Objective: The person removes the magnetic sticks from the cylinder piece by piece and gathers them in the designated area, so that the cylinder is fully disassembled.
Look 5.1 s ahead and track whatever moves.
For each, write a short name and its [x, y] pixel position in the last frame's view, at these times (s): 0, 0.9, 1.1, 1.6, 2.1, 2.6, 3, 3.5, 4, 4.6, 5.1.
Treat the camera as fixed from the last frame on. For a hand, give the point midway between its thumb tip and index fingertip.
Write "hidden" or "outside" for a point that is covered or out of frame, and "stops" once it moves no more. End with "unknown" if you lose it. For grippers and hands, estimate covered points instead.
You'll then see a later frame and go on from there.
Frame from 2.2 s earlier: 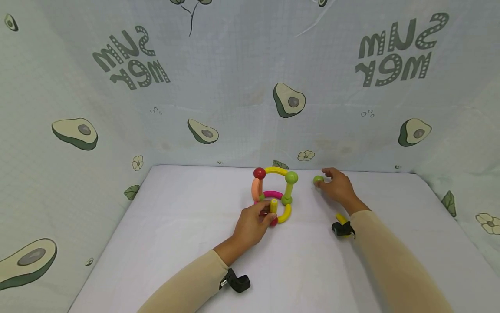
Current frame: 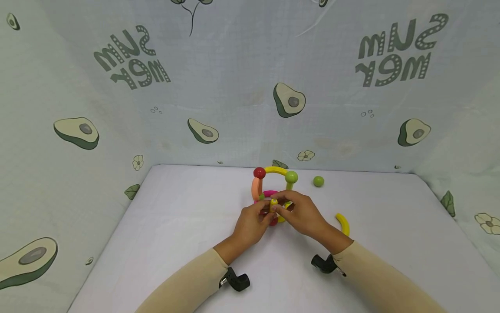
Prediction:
straight yellow magnetic stick: [273, 208] [273, 209] [273, 209] [273, 209] [274, 208] [274, 208] [275, 207] [278, 199] [288, 200] [299, 200] [308, 200]
left hand: [286, 211] [281, 216] [282, 219] stops
right hand: [282, 206] [283, 207] [283, 207] [284, 207] [284, 206] [285, 205] [286, 203] [292, 194] [307, 199] [322, 206] [331, 205]

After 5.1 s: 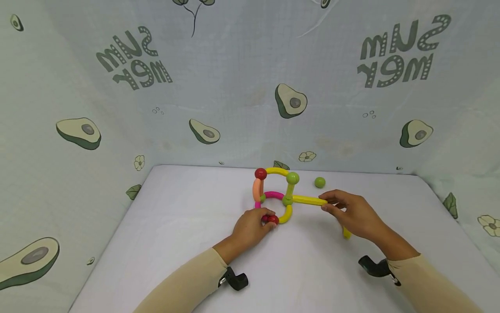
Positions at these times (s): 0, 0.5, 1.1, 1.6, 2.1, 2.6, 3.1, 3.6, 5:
straight yellow magnetic stick: [309, 201] [322, 203] [336, 204] [347, 207] [360, 212] [371, 216] [374, 224] [373, 227] [372, 227]
right hand: [332, 206] [345, 206] [359, 207] [370, 210] [382, 215] [393, 219] [398, 226] [397, 228] [392, 227]

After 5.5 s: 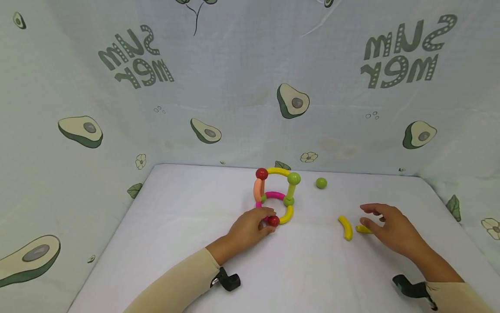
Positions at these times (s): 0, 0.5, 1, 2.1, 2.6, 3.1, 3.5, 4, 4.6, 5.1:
left hand: [285, 224] [271, 232] [262, 213] [269, 208] [269, 212] [269, 214] [267, 217] [267, 222] [271, 229] [272, 230]
right hand: [372, 218] [342, 219] [317, 220] [296, 216] [295, 214] [295, 215] [300, 219] [304, 219] [308, 214] [309, 206]

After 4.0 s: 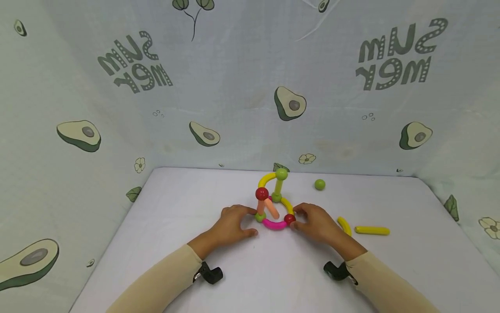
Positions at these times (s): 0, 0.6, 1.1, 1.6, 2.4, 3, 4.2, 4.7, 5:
curved peach magnetic stick: [272, 208] [272, 208] [272, 208] [284, 207] [282, 216] [281, 215] [287, 214] [299, 217] [306, 218]
left hand: [266, 224] [270, 231] [271, 232] [273, 207] [285, 205] stops
right hand: [302, 220] [307, 215] [308, 207] [299, 209] [291, 218] [287, 220] [294, 221] [307, 222] [315, 222]

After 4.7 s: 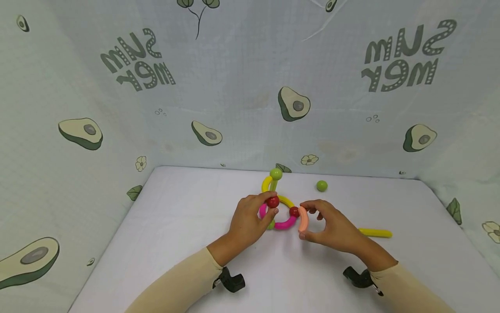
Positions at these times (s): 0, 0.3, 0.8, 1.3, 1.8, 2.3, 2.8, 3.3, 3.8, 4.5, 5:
curved peach magnetic stick: [304, 219] [311, 221] [323, 221] [332, 221] [336, 224] [336, 227] stops
left hand: [287, 204] [286, 205] [286, 205] [286, 205] [286, 206] [286, 205] [286, 205] [286, 205] [286, 205] [283, 202] [272, 207]
right hand: [310, 224] [318, 224] [330, 223] [338, 223] [342, 226] [342, 231] [343, 234] [343, 234] [345, 234] [340, 230] [321, 227]

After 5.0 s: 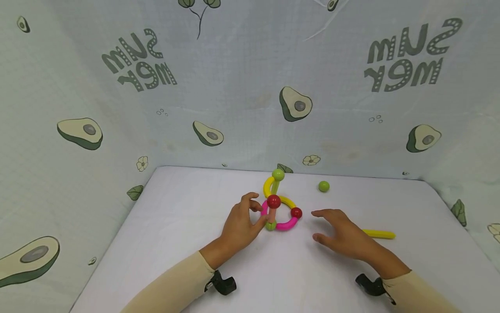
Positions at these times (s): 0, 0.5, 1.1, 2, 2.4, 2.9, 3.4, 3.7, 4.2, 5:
curved yellow magnetic stick: [267, 186] [267, 186] [267, 186] [267, 186] [267, 186] [266, 190] [265, 191] [264, 191] [262, 190] [248, 195]
left hand: [273, 208] [276, 228] [277, 232] [271, 198] [279, 196] [281, 197] [279, 200] [278, 200] [277, 200] [261, 198]
right hand: [322, 229] [311, 231] [309, 230] [300, 190] [288, 185] [282, 187] stops

